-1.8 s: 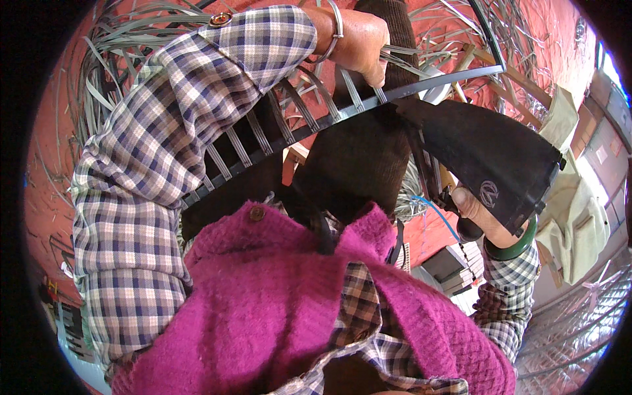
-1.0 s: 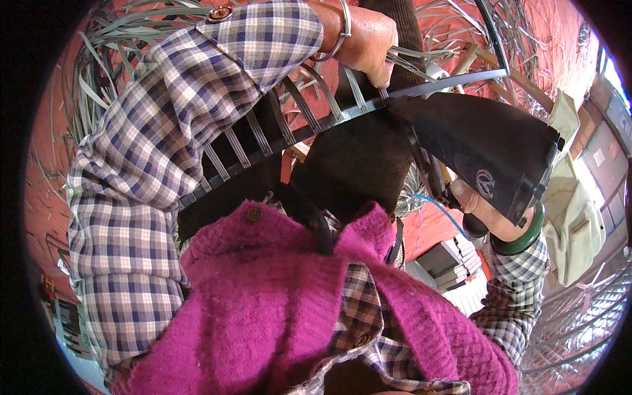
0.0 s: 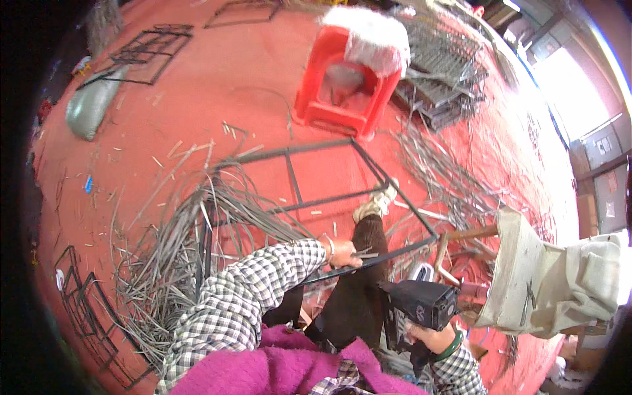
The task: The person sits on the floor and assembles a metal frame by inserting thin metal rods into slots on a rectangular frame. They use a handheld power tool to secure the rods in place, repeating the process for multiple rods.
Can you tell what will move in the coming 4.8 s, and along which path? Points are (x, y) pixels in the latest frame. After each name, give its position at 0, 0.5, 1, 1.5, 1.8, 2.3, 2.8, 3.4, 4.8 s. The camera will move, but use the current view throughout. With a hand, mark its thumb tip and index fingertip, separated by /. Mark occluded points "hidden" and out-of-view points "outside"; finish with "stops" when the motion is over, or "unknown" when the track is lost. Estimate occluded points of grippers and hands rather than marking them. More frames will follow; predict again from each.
black pneumatic staple gun: (419, 308) (422, 350) (422, 336) (425, 301) (422, 305) (421, 310) (427, 316) (428, 313) (416, 301)
bundle of gray rattan strips: (359, 256) (357, 259) (354, 249) (371, 242) (369, 249) (367, 249) (368, 271) (374, 274) (374, 275)
left hand: (363, 265)/(345, 266) (361, 269)/(349, 264) (368, 254)/(361, 263) (378, 246)/(381, 263) (377, 241)/(380, 265) (377, 258)/(364, 273) (365, 292)/(359, 289) (370, 293)/(364, 288) (366, 294)/(365, 288)
right hand: (408, 330)/(407, 309) (406, 364)/(409, 349) (405, 353)/(407, 345) (409, 317)/(410, 313) (407, 320)/(409, 315) (406, 325)/(408, 323) (409, 334)/(413, 327) (417, 337)/(419, 319) (417, 321)/(409, 308)

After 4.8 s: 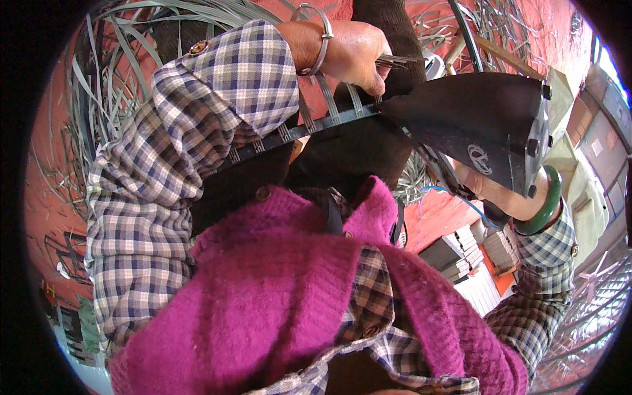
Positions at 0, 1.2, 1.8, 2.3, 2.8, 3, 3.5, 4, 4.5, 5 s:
black pneumatic staple gun: (472, 136) (492, 142) (492, 155) (484, 158) (479, 141) (490, 150) (495, 160) (493, 165) (484, 158) (468, 145)
bundle of gray rattan strips: (387, 61) (405, 61) (398, 68) (405, 81) (403, 86) (407, 63) (412, 54) (410, 78) (411, 90) (405, 88)
left hand: (372, 94)/(369, 82) (405, 77)/(402, 79) (389, 89)/(375, 81) (384, 95)/(375, 87) (384, 101)/(381, 92) (399, 78)/(385, 78) (406, 65)/(394, 67) (398, 97)/(383, 83) (377, 98)/(374, 95) (389, 99)/(380, 92)
right hand: (466, 172)/(459, 146) (471, 162)/(472, 163) (473, 186)/(477, 157) (464, 198)/(469, 163) (473, 179)/(466, 157) (472, 186)/(470, 152) (474, 195)/(477, 166) (470, 195)/(477, 183) (465, 189)/(470, 168) (465, 181)/(457, 160)

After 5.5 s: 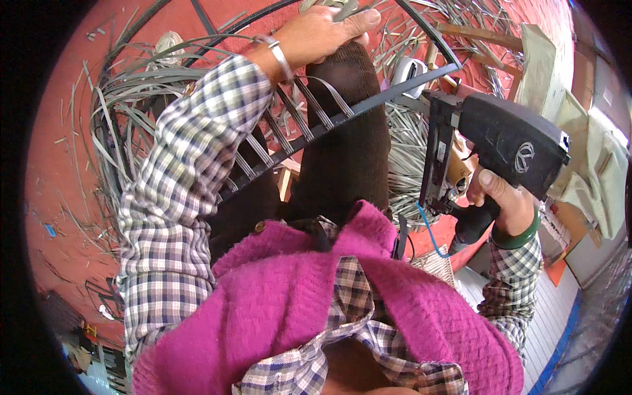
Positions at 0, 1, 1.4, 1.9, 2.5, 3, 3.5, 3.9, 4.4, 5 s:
black pneumatic staple gun: (496, 150) (426, 44) (478, 125) (476, 120) (352, 2) (381, 10) (444, 13) (433, 18) (413, 4) (493, 43)
bundle of gray rattan strips: (343, 12) (340, 72) hidden hidden hidden hidden outside (292, 1) (260, 6) (300, 10)
dark strip of staples: hidden hidden hidden hidden hidden (444, 84) (552, 98) (598, 131) hidden hidden
left hand: (386, 36)/(366, 47) (411, 70)/(398, 75) (452, 134)/(441, 101) (462, 104)/(441, 107) outside outside/(383, 0) outside outside outside outside/(405, 21)
right hand: (484, 171)/(479, 179) (409, 100)/(445, 61) (465, 170)/(456, 155) (450, 211)/(434, 183) (426, 81)/(427, 71) (445, 82)/(449, 79) (576, 104)/(571, 94) unknown

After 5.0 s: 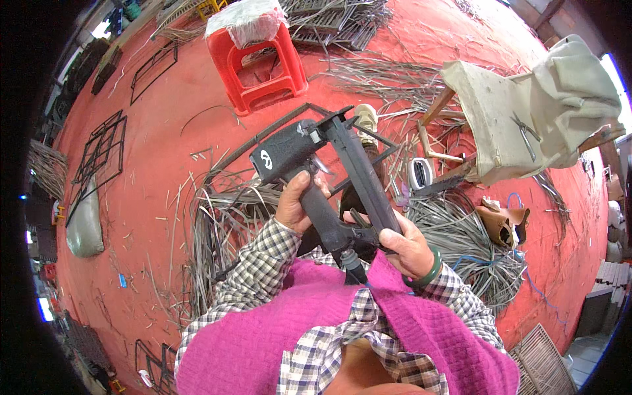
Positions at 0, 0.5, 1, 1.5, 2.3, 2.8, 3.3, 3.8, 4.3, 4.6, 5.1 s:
black pneumatic staple gun: (321, 178) (339, 187) (417, 153) (496, 120) (504, 131) (504, 131) (504, 131) (501, 122) (530, 125) (517, 127) (401, 149)
dark metal frame: (291, 178) (291, 178) (291, 178) (291, 178) (271, 178) (321, 191) stops
bundle of gray rattan strips: (275, 200) (295, 210) (378, 163) (341, 56) (391, 118) (335, 137) (347, 155) (345, 159) (342, 161) (344, 157) (351, 157)
left hand: (301, 173)/(315, 184) (332, 184)/(341, 189) (401, 176)/(400, 170) (375, 52)/(385, 56) (399, 127)/(397, 133) (338, 145)/(342, 150) (347, 169)/(340, 171) (345, 175)/(339, 177) (345, 177)/(338, 179) (346, 174)/(339, 176) (350, 173)/(344, 174)
right hand: (385, 235)/(365, 205) (399, 222)/(416, 182) (408, 195)/(416, 165) (496, 143)/(508, 123) (367, 168)/(362, 157) (374, 141)/(360, 146) (363, 167)/(359, 171) (490, 137)/(491, 132) (526, 136)/(533, 129) (515, 135)/(518, 140) (418, 167)/(402, 157)

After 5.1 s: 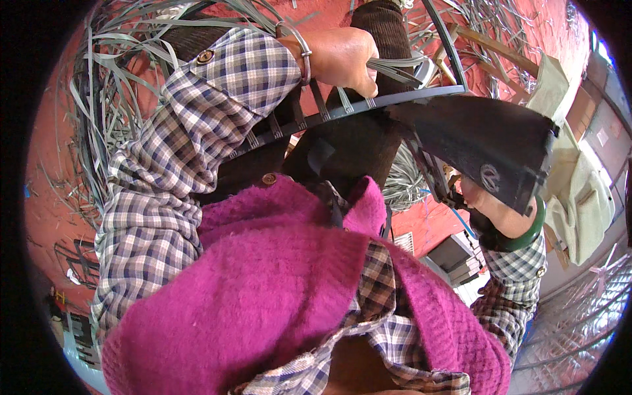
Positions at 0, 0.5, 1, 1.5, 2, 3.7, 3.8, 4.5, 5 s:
black pneumatic staple gun: (474, 150) (457, 128) (465, 128) (481, 146) (479, 159) (464, 164) (464, 164) (462, 151) (481, 171)
bundle of gray rattan strips: (383, 66) (384, 64) (387, 53) (402, 31) (397, 65) (385, 82) (385, 82) (382, 74) (409, 77)
left hand: (369, 91)/(355, 81) (371, 86)/(362, 79) (392, 72)/(373, 69) (409, 47)/(404, 61) (376, 79)/(363, 74) (366, 93)/(354, 82) (365, 92)/(354, 81) (364, 89)/(351, 87) (404, 88)/(391, 87)
right hand: (469, 185)/(468, 164) (462, 174)/(450, 159) (459, 170)/(448, 150) (467, 170)/(469, 152) (455, 192)/(458, 169) (447, 191)/(448, 167) (447, 190)/(448, 165) (448, 180)/(453, 156) (457, 193)/(469, 170)

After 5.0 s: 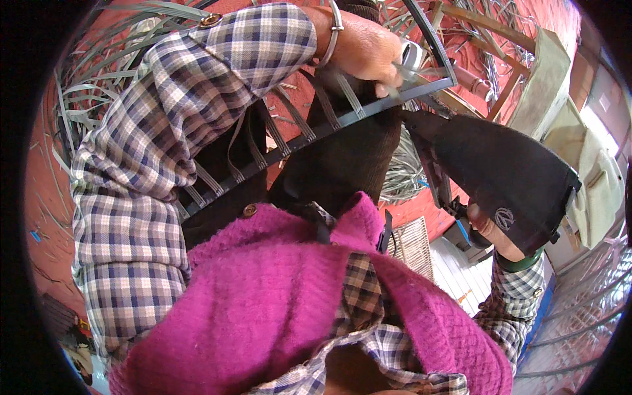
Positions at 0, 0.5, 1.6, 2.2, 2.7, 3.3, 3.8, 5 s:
black pneumatic staple gun: (496, 180) (493, 174) (476, 157) (499, 155) (494, 160) (480, 156) (470, 151) (499, 155)
bundle of gray rattan strips: (403, 71) (388, 63) (393, 78) outside (401, 54) (397, 75) (393, 78) (396, 40)
left hand: (398, 85)/(382, 84) (383, 93)/(384, 88) (375, 94)/(363, 86) (415, 23)/(409, 51) (394, 74)/(374, 75) (380, 90)/(364, 83) (379, 94)/(362, 89) (398, 69)/(385, 67)
right hand: (468, 206)/(481, 179) (466, 200)/(470, 174) (463, 191)/(456, 164) (473, 185)/(480, 165) (471, 184)/(478, 164) (468, 177)/(466, 158) (460, 178)/(455, 157) (475, 179)/(480, 163)

